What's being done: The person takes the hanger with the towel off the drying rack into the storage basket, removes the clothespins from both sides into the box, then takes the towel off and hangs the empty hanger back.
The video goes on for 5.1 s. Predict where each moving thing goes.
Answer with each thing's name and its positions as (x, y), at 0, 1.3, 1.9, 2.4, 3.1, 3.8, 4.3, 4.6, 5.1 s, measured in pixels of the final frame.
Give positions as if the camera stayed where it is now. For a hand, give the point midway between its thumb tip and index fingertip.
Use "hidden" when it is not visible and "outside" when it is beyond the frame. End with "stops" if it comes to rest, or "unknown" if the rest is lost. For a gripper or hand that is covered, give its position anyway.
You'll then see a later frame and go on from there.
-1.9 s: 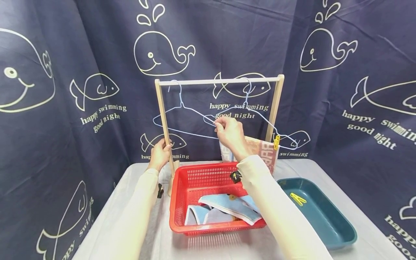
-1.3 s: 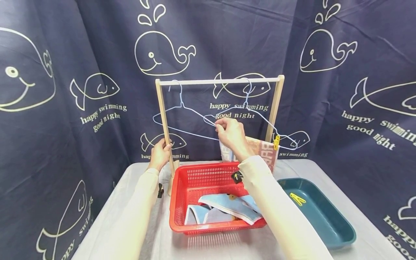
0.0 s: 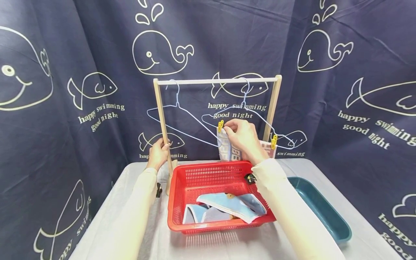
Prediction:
light blue wire hanger: (243, 108) (243, 108) (242, 108) (243, 108) (245, 102) (247, 104) (250, 119) (249, 127) (249, 138)
striped towel with lettering: (235, 152) (235, 152) (242, 151) (242, 151) (244, 149) (247, 152) (251, 160) (252, 166) (250, 169)
yellow clothespin: (274, 142) hidden hidden hidden (278, 141) (284, 145) (288, 161) (288, 168) (291, 179)
yellow clothespin: (220, 126) (220, 126) (219, 126) (219, 126) (220, 121) (219, 127) (220, 142) (219, 152) (219, 164)
right hand: (229, 127) (272, 123) (274, 128) (275, 127) (280, 120) (286, 124) (288, 139) (288, 147) (288, 157)

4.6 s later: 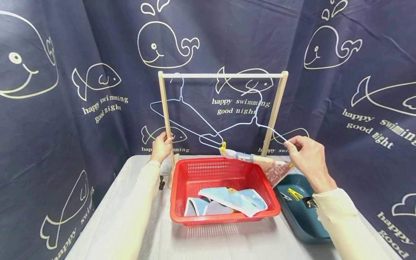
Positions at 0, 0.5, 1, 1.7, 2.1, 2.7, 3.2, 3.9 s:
light blue wire hanger: (254, 123) (253, 135) (253, 138) (250, 122) (247, 114) (231, 112) (222, 113) (226, 116)
striped towel with lettering: (259, 162) (255, 165) (257, 166) (260, 158) (257, 155) (232, 179) (225, 178) (227, 180)
yellow clothespin: (291, 165) (294, 176) (296, 178) hidden hidden (278, 155) (267, 153) (269, 156)
yellow clothespin: (223, 147) (223, 160) (222, 163) (220, 145) (215, 138) (193, 149) (186, 148) (188, 152)
left hand: (175, 136) (175, 136) (175, 136) (175, 136) (175, 136) (174, 136) (160, 127) (168, 131)
right hand: (292, 144) (291, 155) (295, 156) (297, 139) (296, 131) (278, 129) (267, 130) (268, 133)

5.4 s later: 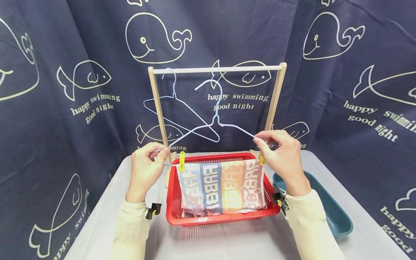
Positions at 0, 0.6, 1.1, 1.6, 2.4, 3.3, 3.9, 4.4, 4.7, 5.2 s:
yellow clothespin: (262, 158) (258, 152) (257, 150) (256, 151) (258, 153) (259, 154) (260, 155) (262, 155) (267, 153) (277, 149)
right hand: (262, 137) (270, 146) (265, 153) (262, 155) (262, 155) (266, 151) (267, 150) (272, 150) (276, 149) (283, 145)

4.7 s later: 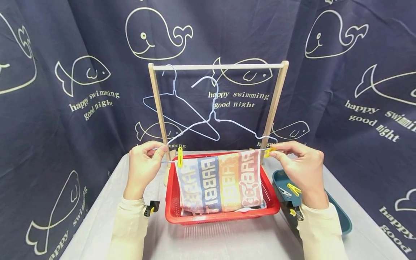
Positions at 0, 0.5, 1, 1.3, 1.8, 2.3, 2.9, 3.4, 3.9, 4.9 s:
yellow clothespin: (268, 152) (278, 148) (297, 151) (299, 156) (297, 169) (298, 179) (294, 193) (286, 191) stops
right hand: (277, 148) (284, 145) (304, 147) (303, 151) (299, 166) (301, 176) (301, 181) (301, 178) (292, 170) (229, 152)

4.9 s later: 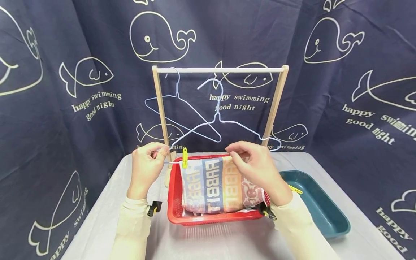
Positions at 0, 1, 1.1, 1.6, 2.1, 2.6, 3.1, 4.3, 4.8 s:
yellow clothespin: (185, 158) (186, 158) (187, 158) (187, 158) (187, 160) (187, 158) (195, 153) (262, 154) (288, 167)
right hand: (232, 153) (192, 153) (190, 153) (188, 155) (189, 155) (191, 151) (198, 149) (263, 150) (289, 162)

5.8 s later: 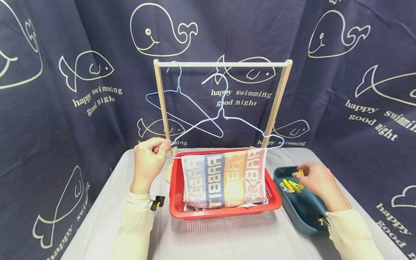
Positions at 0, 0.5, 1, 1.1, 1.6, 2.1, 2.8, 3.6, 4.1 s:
light blue wire hanger: (221, 118) (221, 118) (219, 115) (218, 115) (214, 112) stops
yellow clothespin: (301, 174) (290, 195) (290, 195) (290, 195) (290, 195) (290, 195) hidden hidden hidden
right hand: (302, 173) (305, 176) (287, 162) (283, 159) (270, 150) (264, 148) (258, 152) (253, 155) (253, 158)

